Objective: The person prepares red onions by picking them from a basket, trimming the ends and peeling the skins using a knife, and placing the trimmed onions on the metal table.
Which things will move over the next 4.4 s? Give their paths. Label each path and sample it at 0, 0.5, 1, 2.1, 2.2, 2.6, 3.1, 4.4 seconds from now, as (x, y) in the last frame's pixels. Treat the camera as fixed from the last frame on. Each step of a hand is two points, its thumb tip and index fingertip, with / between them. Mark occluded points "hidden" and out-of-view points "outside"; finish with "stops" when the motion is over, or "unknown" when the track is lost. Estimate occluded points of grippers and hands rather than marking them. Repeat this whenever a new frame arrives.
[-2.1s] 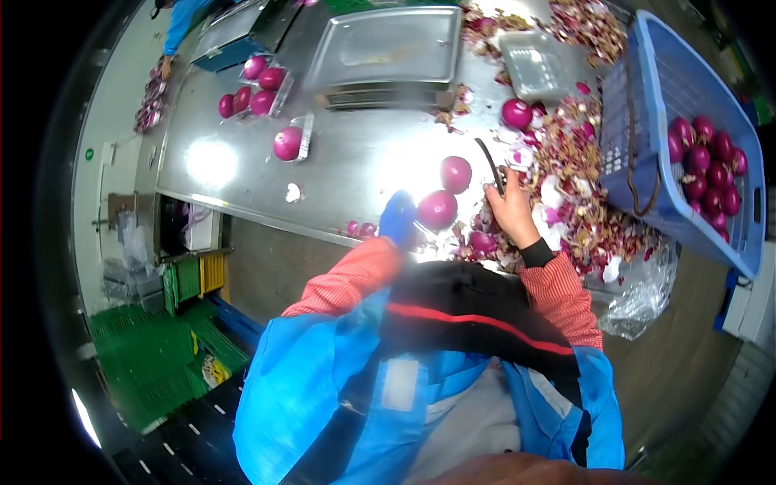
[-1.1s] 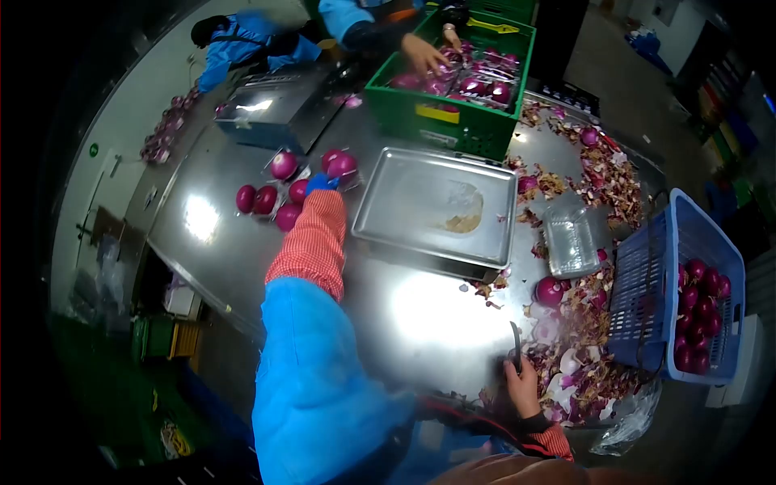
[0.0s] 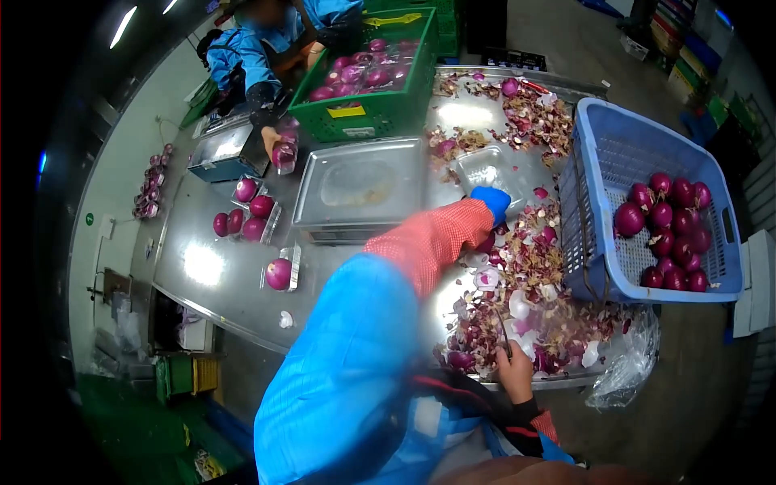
curved knife: (504, 337) (515, 344) (533, 351) (595, 358) (596, 360) (629, 368) (611, 343) (534, 367)
clear plastic tray: (487, 177) (461, 200) (438, 306) stops
red onion: (628, 218) (628, 218) (628, 218) (646, 237) (664, 237) (711, 278) (566, 368) (501, 371)
left hand: (504, 220)/(498, 208) (486, 245)/(472, 244) (548, 262)/(565, 233) (653, 222)/(651, 213) (665, 223)/(666, 215) (690, 227)/(690, 243) (574, 352)/(579, 344) (507, 347)/(525, 340)
right hand: (500, 347)/(500, 346) (509, 354)/(512, 351) (530, 357)/(533, 355) (593, 362)/(591, 359) (591, 365)/(591, 363) (613, 370)/(631, 350) (594, 354)/(585, 347) (543, 375)/(548, 364)

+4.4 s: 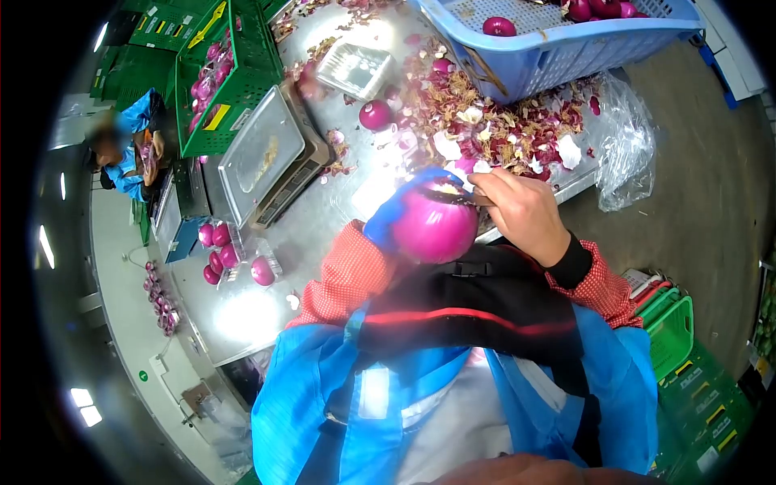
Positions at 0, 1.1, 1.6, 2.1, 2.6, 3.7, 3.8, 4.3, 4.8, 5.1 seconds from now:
curved knife: (467, 198) (492, 167) (517, 161) (496, 160) (473, 196) (489, 170) (509, 179) (472, 173) (400, 183) (364, 184)
clear plastic tray: (373, 200) (373, 200) (373, 200) (373, 200) (373, 200) (373, 200) (373, 200) (373, 200) (396, 224) (383, 220)
red onion: (434, 222) (449, 197) (447, 196) (460, 180) (457, 212) (444, 180) (443, 179) (369, 198) (390, 218) (378, 215)
left hand: (400, 194)/(446, 175) (468, 226)/(446, 149) (438, 176)/(443, 148) (452, 189)/(449, 141) (442, 200)/(461, 177) (458, 208)/(435, 139) (455, 211)/(426, 143) (389, 209)/(343, 182) (384, 244)/(374, 238) (359, 238)/(363, 235)
right hand: (488, 201)/(479, 185) (485, 192)/(489, 167) (504, 182)/(514, 171) (501, 177)/(488, 188) (502, 194)/(493, 175) (505, 192)/(507, 165) (497, 195)/(503, 167) (463, 201)/(460, 196) (407, 202)/(410, 186) (377, 202)/(381, 190)

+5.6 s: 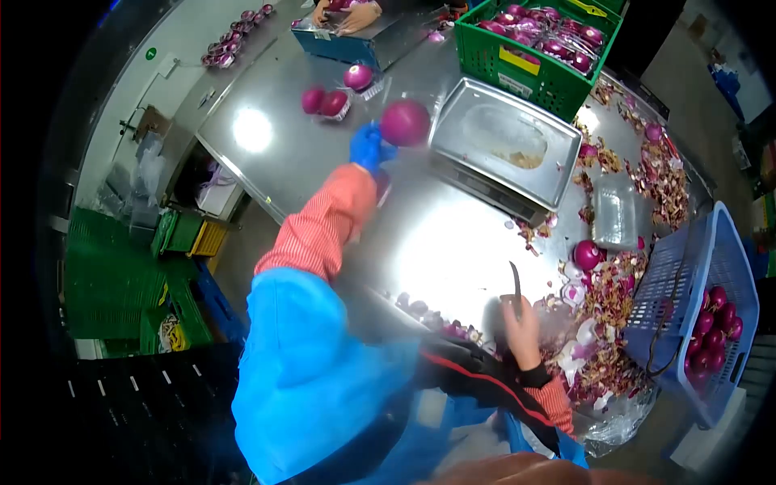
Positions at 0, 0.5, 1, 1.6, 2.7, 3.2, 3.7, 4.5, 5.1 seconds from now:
curved knife: (517, 289) (530, 289) (527, 301) (576, 356) (611, 408) (619, 414) (645, 429) (629, 400) (611, 398)
clear plastic tray: (404, 131) (402, 103) (420, 87) stops
red onion: (405, 122) (401, 98) (416, 77) stops
clear plastic tray: (616, 212) (616, 212) (616, 212) (622, 208) (538, 306) stops
red onion: (705, 358) (705, 358) (705, 358) (705, 358) (705, 358) (704, 366) (719, 408) (620, 399) (622, 424)
left hand: (379, 129)/(383, 124) (402, 115)/(389, 105) (571, 127)/(576, 119) (622, 257)/(624, 237) (714, 364)/(728, 363) (702, 362)/(704, 357) (723, 386)/(716, 387) (623, 387)/(619, 375) (617, 411)/(624, 393)
right hand: (506, 304)/(507, 297) (517, 302)/(518, 301) (518, 315)/(520, 312) (568, 363)/(567, 361) (607, 409)/(612, 400) (619, 414)/(617, 409) (644, 422)/(647, 415) (624, 404)/(626, 395) (602, 413)/(613, 405)

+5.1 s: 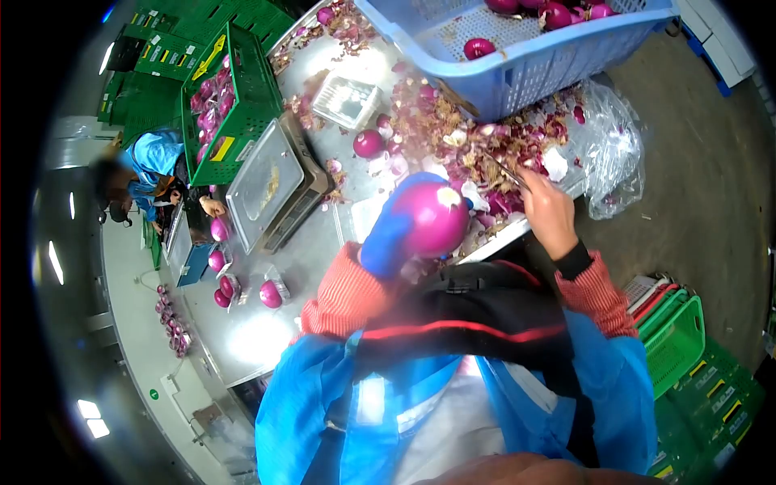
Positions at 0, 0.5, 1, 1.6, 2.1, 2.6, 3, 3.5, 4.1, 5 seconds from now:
curved knife: (507, 172) (497, 177) (456, 203) (482, 198) (462, 222) (523, 168) (557, 148) (565, 141) (573, 102) (461, 190)
red onion: (430, 219) (460, 187) (446, 215) (443, 215) (362, 232) (366, 244) stops
red onion: outside outside outside outside outside outside outside (531, 0) (520, 74) (436, 185)
left hand: (414, 218)/(440, 180) (468, 234)/(445, 153) (439, 230)/(455, 186) (459, 243)/(446, 190) (378, 242)/(354, 221) outside outside (537, 6)/outside (527, 92)/(522, 41) (455, 212)/(435, 153)
right hand: (526, 190)/(519, 171) (497, 184)/(479, 182) (491, 206)/(481, 191) (463, 214)/(477, 198) (459, 226)/(458, 197) (521, 173)/(523, 165) (551, 146)/(553, 145) (557, 139)/(559, 138) (582, 117)/(579, 92) (495, 197)/(485, 169)

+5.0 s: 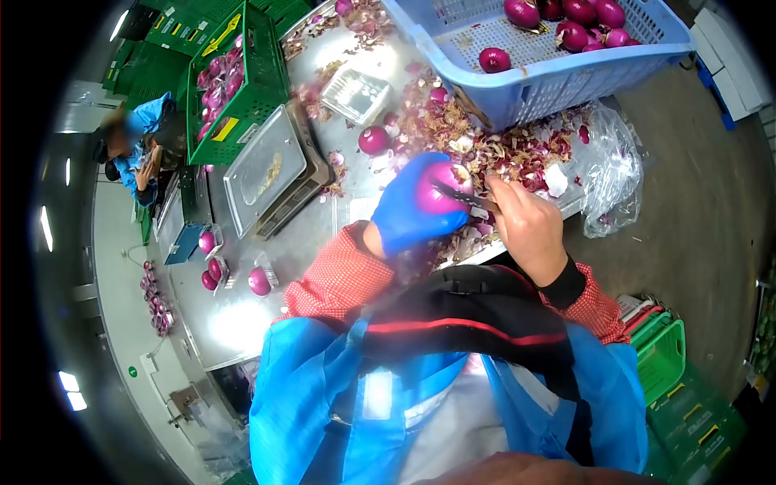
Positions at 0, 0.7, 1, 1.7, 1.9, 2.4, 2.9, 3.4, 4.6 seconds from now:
curved knife: (467, 198) (490, 182) (495, 187) (480, 203) (473, 179) (436, 203) (362, 183) (324, 214) (382, 213)
clear plastic tray: (365, 209) (365, 209) (365, 209) (365, 209) (365, 209) (365, 209) (362, 230) (216, 241) (216, 219)
red onion: (362, 240) (362, 240) (362, 240) (362, 240) (362, 240) (362, 240) (369, 241) (229, 243) (218, 219)
red onion: (444, 190) (458, 193) (457, 198) (436, 208) (438, 212) (350, 211) (358, 211) (212, 227) (209, 217)
left hand: (460, 220)/(446, 159) (444, 188)/(466, 173) (469, 223)/(451, 156) (453, 231)/(434, 177) (457, 239)/(440, 183) (350, 225)/(333, 212) (352, 253)/(352, 247) (217, 260)/(220, 254) (374, 116)/(363, 109)
right hand: (499, 208)/(493, 180) (485, 202)/(488, 171) (495, 195)/(477, 203) (492, 214)/(489, 190) (462, 207)/(472, 168) (434, 226)/(433, 216) (366, 202)/(374, 194) (331, 235)/(333, 231) (381, 232)/(384, 224)

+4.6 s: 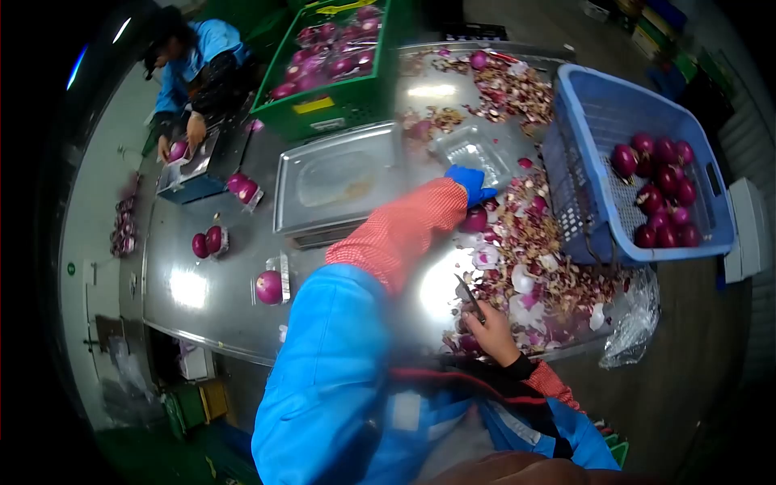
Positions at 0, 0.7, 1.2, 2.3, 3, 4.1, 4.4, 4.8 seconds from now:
curved knife: (470, 298) (531, 312) (562, 323) (623, 309) (665, 314) (622, 334) (608, 328) (594, 335)
clear plastic tray: (475, 158) (445, 229) (452, 282) stops
red onion: (669, 177) (669, 177) (669, 177) (664, 180) (650, 296) (584, 326) (583, 324) (571, 327)
left hand: (490, 197)/(478, 182) (464, 257)/(443, 260) (603, 196)/(613, 171) (684, 196)/(675, 171) (672, 304)/(664, 270) (598, 351)/(598, 297) (589, 357)/(589, 298) (588, 337)/(584, 304)
right hand: (463, 316)/(466, 308) (526, 327)/(523, 323) (558, 327)/(560, 322) (624, 310)/(617, 306) (658, 319)/(655, 312) (607, 346)/(624, 320) (612, 329)/(590, 324) (598, 343)/(604, 336)

